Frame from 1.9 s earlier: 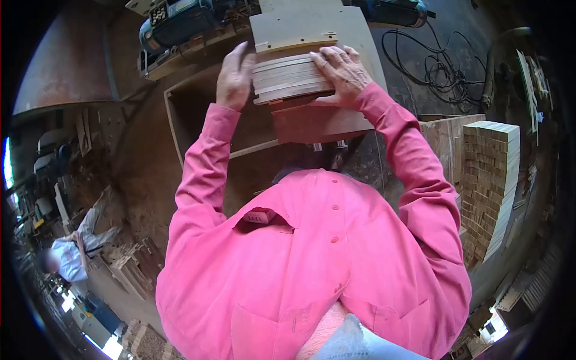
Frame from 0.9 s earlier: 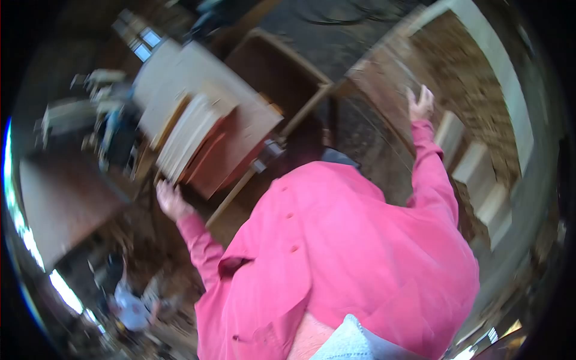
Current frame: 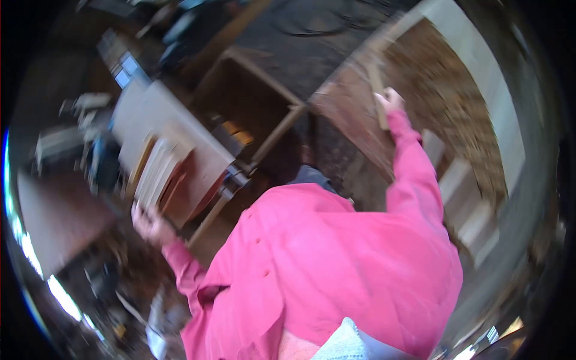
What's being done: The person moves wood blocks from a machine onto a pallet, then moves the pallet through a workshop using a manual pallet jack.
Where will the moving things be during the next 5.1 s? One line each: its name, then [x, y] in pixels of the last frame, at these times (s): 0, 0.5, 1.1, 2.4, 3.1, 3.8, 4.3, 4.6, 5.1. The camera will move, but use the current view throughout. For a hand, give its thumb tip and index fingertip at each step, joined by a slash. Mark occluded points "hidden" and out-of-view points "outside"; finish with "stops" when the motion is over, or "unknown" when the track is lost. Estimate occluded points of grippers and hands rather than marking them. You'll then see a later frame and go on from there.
single thin wood slat: [378, 93] [142, 166] [131, 186] hidden hidden hidden hidden hidden hidden
left hand: [150, 205]/[140, 202] [159, 198]/[155, 189] [130, 197]/[129, 192] [147, 203]/[141, 203] [146, 203]/[148, 204] [145, 206]/[145, 205] [145, 205]/[146, 207] [146, 208]/[146, 208] [150, 208]/[144, 207]
right hand: [376, 94]/[384, 93] [156, 171]/[151, 161] [129, 186]/[129, 175] [152, 200]/[137, 170] [156, 191]/[138, 174] [164, 193]/[140, 172] unknown

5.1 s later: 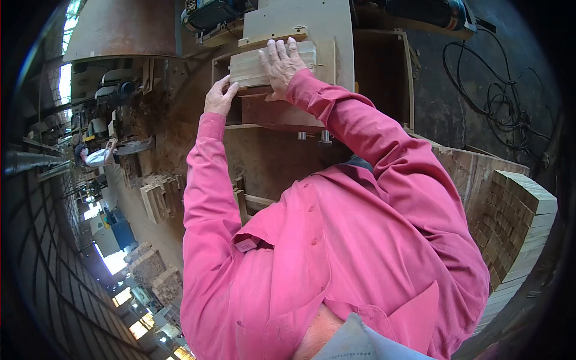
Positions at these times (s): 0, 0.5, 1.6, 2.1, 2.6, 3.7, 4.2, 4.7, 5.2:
bundle of short pale wood slats: [273, 65] [265, 67] outside outside outside [233, 50] [374, 221] [399, 293] [434, 290]
sliding saw table with wooden fences: [299, 52] [296, 53] outside outside outside [305, 43] [305, 43] [305, 43] hidden
left hand: [237, 84]/[231, 76] [245, 163]/[240, 159] [273, 183]/[270, 183] [277, 192]/[272, 194] [287, 208]/[283, 208] [246, 160]/[250, 148] [371, 219]/[376, 215] [415, 305]/[415, 298] [437, 302]/[436, 293]
right hand: [271, 93]/[264, 49] [260, 94]/[259, 50] [266, 4]/outside outside outside [242, 78]/[252, 36] [366, 246]/[370, 228] [390, 315]/[391, 302] [414, 304]/[414, 294]

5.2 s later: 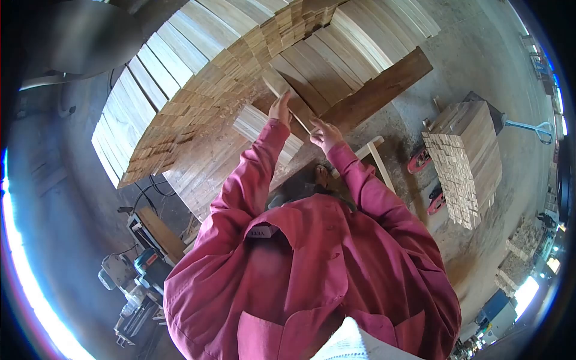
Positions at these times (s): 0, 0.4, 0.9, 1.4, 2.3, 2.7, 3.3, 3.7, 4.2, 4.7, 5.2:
bundle of short pale wood slats: [265, 133] [265, 133] [265, 133] [272, 120] [271, 105] [280, 111] [286, 102] [289, 104] [289, 104] hidden hidden
left hand: [287, 92]/[288, 94] [291, 89]/[286, 89] [252, 139]/[235, 126] [245, 127]/[251, 127] [269, 98]/[263, 95] [280, 109]/[275, 100] [278, 92]/[277, 92] [276, 116]/[260, 105] [332, 204]/[331, 192] [358, 251]/[358, 241] [370, 284]/[376, 273]
right hand: [317, 119]/[313, 120] [306, 114]/[305, 110] [282, 170]/[295, 126] [287, 147]/[296, 123] [300, 127]/[298, 127] [301, 128]/[299, 129] [295, 116]/[293, 116] [320, 174]/[333, 165] [341, 289]/[336, 288] [305, 283]/[297, 281] [332, 306]/[326, 304]

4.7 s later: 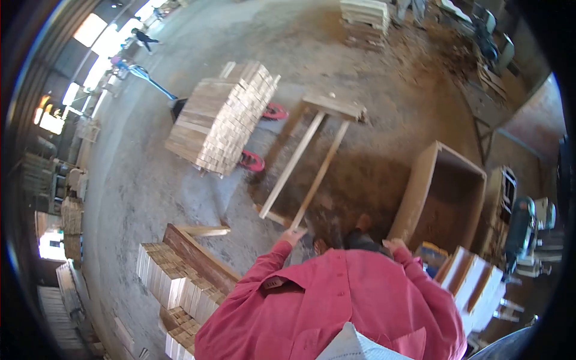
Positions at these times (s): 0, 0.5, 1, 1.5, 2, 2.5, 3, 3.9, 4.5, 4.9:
bundle of long curved wood slats: [333, 109] [333, 109] [333, 109] [333, 109] [334, 117] [367, 122] [479, 152] [509, 262] [493, 272] [490, 271]
left hand: [303, 231]/[299, 231] [338, 180]/[328, 178] [343, 132]/[334, 138] [334, 101]/[331, 110] [331, 107]/[334, 112] [368, 114]/[369, 122] [468, 171]/[472, 178] [533, 202]/[528, 220] [537, 190]/[525, 190] [532, 213]/[522, 206]
right hand: [383, 242]/[389, 246] [403, 185]/[407, 190] [412, 197]/[411, 205] [394, 183]/[394, 193] [388, 186]/[386, 197] [397, 146]/[413, 146] [456, 190]/[477, 202] [493, 287]/[511, 292] [491, 294]/[505, 301] [490, 285]/[502, 298]

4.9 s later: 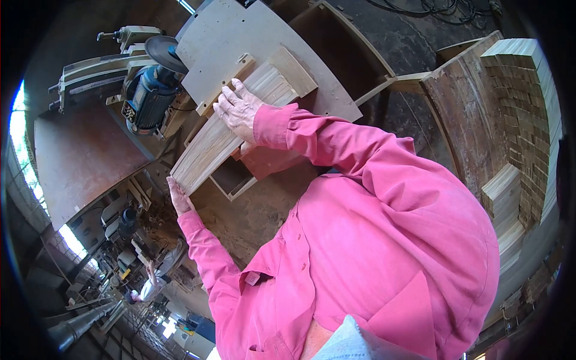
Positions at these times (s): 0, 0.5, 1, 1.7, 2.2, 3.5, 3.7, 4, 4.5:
sliding saw table with wooden fences: [261, 81] [261, 81] [261, 81] [258, 69] [252, 59] [237, 46] [250, 55] [265, 71] [289, 100]
bundle of long curved wood slats: [232, 126] [227, 128] [213, 146] [203, 143] [224, 98] [227, 60] [241, 78] [261, 100] [301, 148]
bundle of short rough-ended wood slats: hidden hidden hidden hidden hidden [247, 175] [274, 197] [282, 215] [280, 226]
left hand: [166, 180]/[174, 172] [162, 180]/[167, 173] [173, 180]/[166, 176] [206, 164]/[179, 140] [215, 128]/[192, 106] [259, 173]/[235, 174] [281, 195]/[262, 196] [287, 213]/[269, 214] [285, 224]/[265, 226]
right hand: [246, 148]/[218, 105] [253, 147]/[216, 107] [251, 142]/[213, 109] [249, 130]/[211, 96] [252, 97]/[227, 69] [232, 78]/[210, 49] [247, 94]/[224, 64] unknown

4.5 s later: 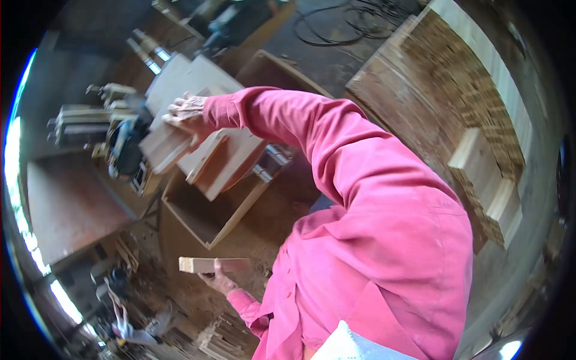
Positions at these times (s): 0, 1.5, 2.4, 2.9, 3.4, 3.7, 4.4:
sliding saw table with wooden fences: [207, 121] [207, 121] [207, 121] [199, 117] [167, 87] [156, 74] hidden
bundle of long curved wood slats: [176, 137] [420, 81] stops
bundle of short rough-ended wood slats: [214, 265] [186, 137] [184, 141] [176, 139] [147, 98] [139, 83] hidden
left hand: [217, 261]/[198, 265] [147, 174]/[145, 178] [153, 176]/[163, 167] [219, 264]/[222, 261] [297, 264]/[299, 266] [269, 252]/[271, 255] [311, 264]/[311, 268]
right hand: [193, 147]/[169, 118] [189, 157]/[168, 130] [199, 166]/[167, 129] [187, 157]/[162, 125] [155, 116]/[139, 89] [144, 97]/[132, 76] unknown

